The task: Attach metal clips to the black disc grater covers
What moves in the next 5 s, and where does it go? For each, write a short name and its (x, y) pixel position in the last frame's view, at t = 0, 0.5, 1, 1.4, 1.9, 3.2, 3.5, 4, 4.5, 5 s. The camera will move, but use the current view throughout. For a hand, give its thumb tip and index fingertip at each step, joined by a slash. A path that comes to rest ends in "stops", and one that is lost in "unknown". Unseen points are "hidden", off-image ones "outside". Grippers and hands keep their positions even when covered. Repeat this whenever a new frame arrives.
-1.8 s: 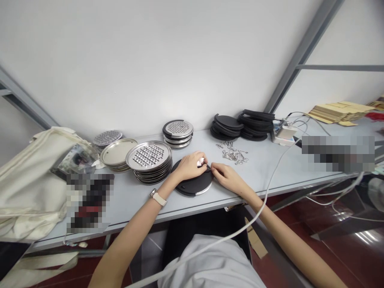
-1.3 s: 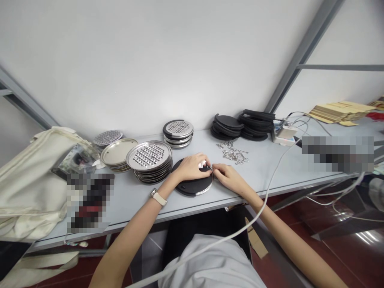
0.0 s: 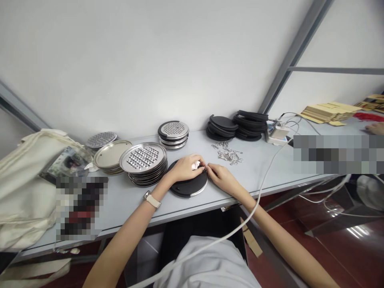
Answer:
black disc grater cover: (187, 178) (187, 178) (188, 178) (188, 178) (187, 178) (186, 177) (186, 178) (187, 189) (185, 188) (184, 189)
small metal clip: (206, 166) (206, 168) (206, 165) (205, 167) (205, 166) (205, 169) (206, 171) (205, 173) (203, 173) (202, 175)
left hand: (203, 168)/(205, 167) (199, 166)/(203, 167) (202, 166)/(204, 166) (203, 165)/(205, 166) (205, 171)/(206, 165) (202, 173)/(202, 167) (203, 174)/(206, 168) (203, 177)/(202, 172) (200, 177)/(202, 171) (200, 178)/(203, 172)

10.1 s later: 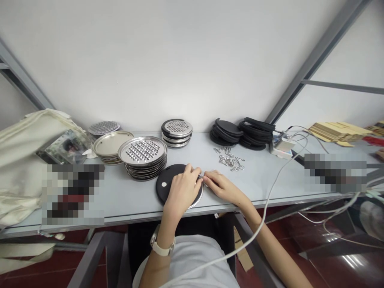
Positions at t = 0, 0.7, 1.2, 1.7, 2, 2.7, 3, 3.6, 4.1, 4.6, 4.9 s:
left hand: (202, 179)/(200, 176) (202, 179)/(201, 177) (200, 180)/(203, 175) (200, 179)/(206, 175) (200, 179)/(205, 175) (201, 180)/(206, 175) (201, 179)/(205, 170) stops

